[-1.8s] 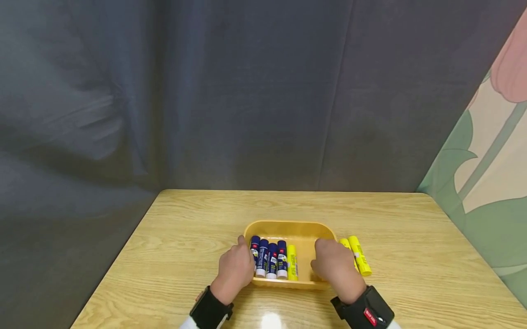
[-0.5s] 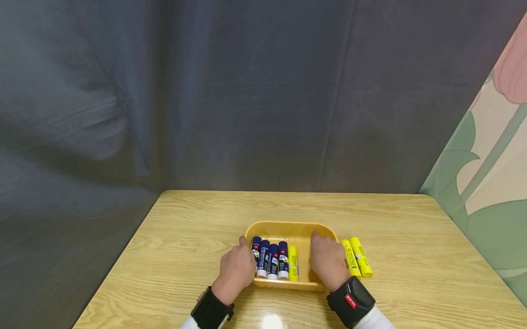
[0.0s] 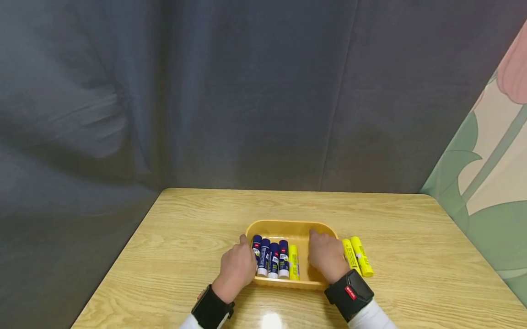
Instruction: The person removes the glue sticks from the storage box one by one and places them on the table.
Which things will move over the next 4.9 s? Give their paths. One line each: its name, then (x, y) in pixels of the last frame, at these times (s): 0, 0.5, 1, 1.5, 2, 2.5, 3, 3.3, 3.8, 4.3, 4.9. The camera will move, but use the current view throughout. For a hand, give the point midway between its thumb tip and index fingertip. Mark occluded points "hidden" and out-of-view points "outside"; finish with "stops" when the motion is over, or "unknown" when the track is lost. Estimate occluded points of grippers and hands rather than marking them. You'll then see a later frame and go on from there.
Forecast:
yellow glue stick: hidden hidden (312, 241) (317, 239) (325, 234) (327, 236) (336, 236) (343, 235) (358, 235) (367, 240) (371, 249)
right hand: (318, 244) (317, 242) (318, 240) (322, 237) (329, 233) (331, 236) (339, 233) (346, 232) (363, 233) (373, 235) (376, 241)

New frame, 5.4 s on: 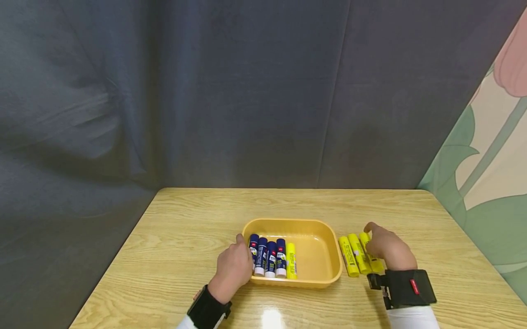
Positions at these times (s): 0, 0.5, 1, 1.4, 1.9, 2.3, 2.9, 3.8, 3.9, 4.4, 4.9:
right hand: (374, 241) (374, 241) (375, 240) (375, 240) (374, 241) (375, 241) (377, 241) (378, 240) (376, 237) (346, 224) (316, 230)

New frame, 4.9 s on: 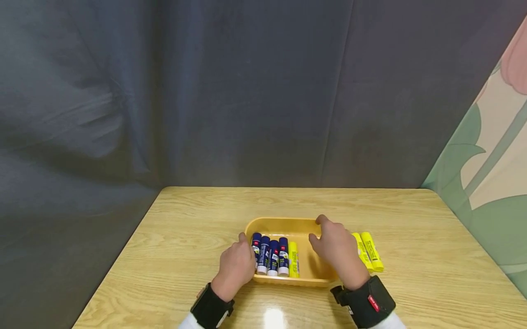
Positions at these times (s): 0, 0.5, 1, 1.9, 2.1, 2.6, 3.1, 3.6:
yellow glue stick: (294, 259) (294, 259) (292, 256) (294, 244) (294, 242) (294, 243) (300, 239) (315, 227)
right hand: (319, 229) (299, 242) (296, 248) (301, 237) (302, 236) (302, 238) (304, 234) (319, 222)

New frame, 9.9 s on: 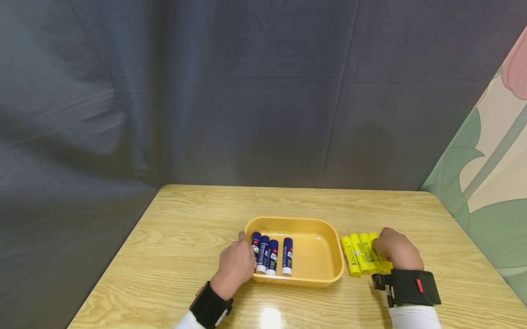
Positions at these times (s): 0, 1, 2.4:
right hand: (386, 245) (384, 239) (345, 240)

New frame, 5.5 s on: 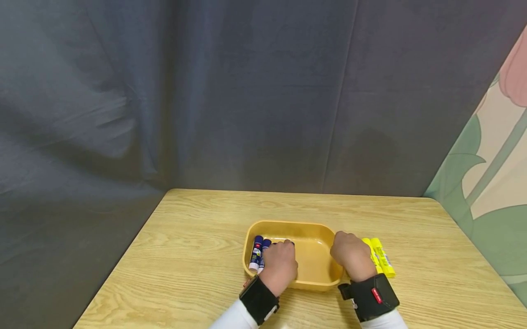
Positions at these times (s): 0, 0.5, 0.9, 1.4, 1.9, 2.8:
blue glue stick: (293, 246) (294, 245) (294, 245) (294, 244) (283, 240) (249, 234)
left hand: (296, 257) (299, 254) (301, 252) (302, 248) (292, 236) (262, 229)

